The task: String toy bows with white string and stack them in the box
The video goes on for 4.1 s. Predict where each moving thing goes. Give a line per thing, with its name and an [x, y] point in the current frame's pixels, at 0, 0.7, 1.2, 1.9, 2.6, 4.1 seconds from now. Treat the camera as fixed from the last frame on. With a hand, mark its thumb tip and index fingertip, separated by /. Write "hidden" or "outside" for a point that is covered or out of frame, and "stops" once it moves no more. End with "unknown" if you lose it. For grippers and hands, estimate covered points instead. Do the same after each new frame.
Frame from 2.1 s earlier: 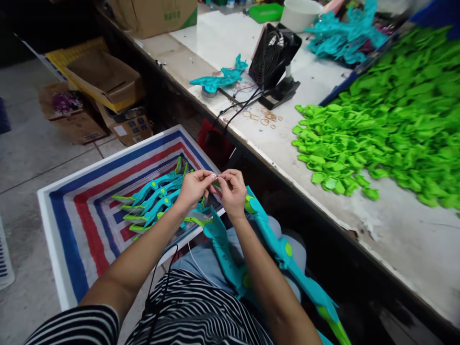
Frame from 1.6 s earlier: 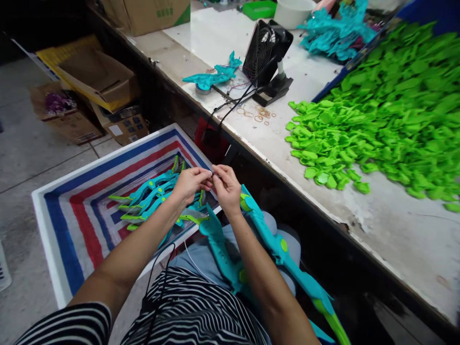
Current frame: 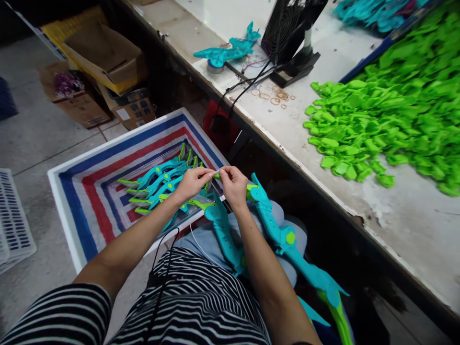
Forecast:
teal and green toy bow: [239, 261] [249, 245] [241, 270] [243, 269] [248, 270] [238, 284]
white string: [221, 195] [249, 236] stops
white string: [203, 251] [203, 251] [216, 259] [222, 260] [237, 298] [204, 271]
left hand: [213, 175]/[215, 175] [178, 216]/[177, 215] [206, 231]/[200, 240] [211, 227]/[207, 232] [196, 214]/[188, 219] [182, 181]/[181, 177]
right hand: [225, 168]/[221, 170] [184, 220]/[181, 207] [195, 211]/[192, 195] [199, 211]/[195, 197] [202, 210]/[198, 195] [185, 181]/[184, 181]

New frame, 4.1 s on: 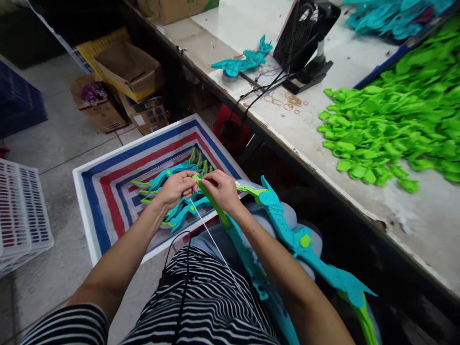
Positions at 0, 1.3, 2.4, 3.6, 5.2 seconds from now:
teal and green toy bow: [304, 241] [304, 241] [304, 241] [296, 232] hidden
white string: [224, 263] [235, 254] [234, 257] [233, 250] hidden
left hand: [202, 179]/[199, 176] [210, 166]/[206, 169] [208, 174]/[207, 173] [234, 261]/[243, 247] unknown
right hand: [202, 179]/[201, 180] [211, 166]/[206, 168] [209, 170]/[203, 173] [271, 244]/[278, 230] [287, 171]/[282, 168]

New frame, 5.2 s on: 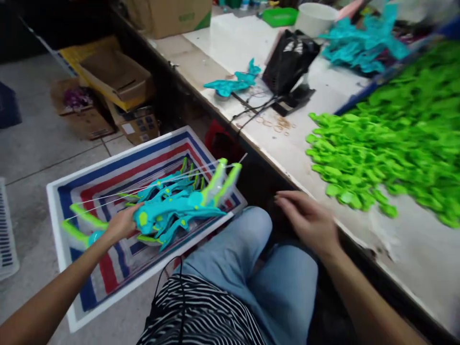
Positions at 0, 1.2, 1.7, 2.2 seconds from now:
teal and green toy bow: hidden [161, 193] [162, 185] [165, 184]
right hand: [279, 201]/[274, 196] [217, 169]/[219, 158] stops

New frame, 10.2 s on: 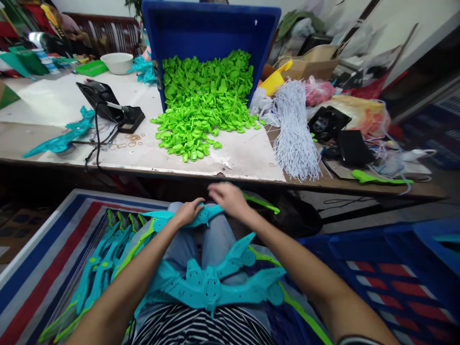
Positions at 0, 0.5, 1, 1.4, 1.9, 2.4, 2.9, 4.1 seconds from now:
small green plastic cap: hidden [218, 145] [233, 164] [208, 211] [205, 214] [200, 215] stops
left hand: [202, 206]/[204, 201] [207, 206]/[208, 198] [208, 206]/[208, 205] [212, 204]/[209, 209] [210, 206]/[205, 207] [204, 208]/[201, 207] [205, 203]/[206, 198] [269, 240]/[268, 253]
right hand: [211, 194]/[207, 191] [224, 146]/[222, 148] [229, 164]/[229, 161] [206, 218]/[204, 215] [202, 216]/[203, 211] [200, 210]/[199, 200] [253, 141]/[251, 141] [302, 238]/[299, 237]

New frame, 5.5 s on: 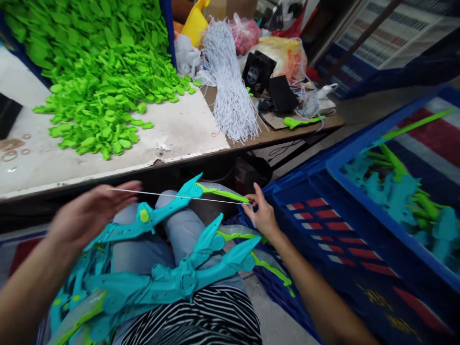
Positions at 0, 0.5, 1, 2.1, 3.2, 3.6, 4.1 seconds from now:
teal and green toy bow: [144, 218] [138, 219] [156, 208] [157, 210] [112, 232] [96, 239] [91, 245]
white string: [180, 196] [131, 240] [126, 235] [121, 224] outside [107, 225] [100, 213]
left hand: [119, 193]/[120, 201] [14, 255]/[22, 242] [5, 267]/[20, 266] outside outside outside outside
right hand: [244, 204]/[252, 182] [155, 215]/[147, 205] [139, 216]/[123, 211] [137, 217]/[126, 211] outside outside outside

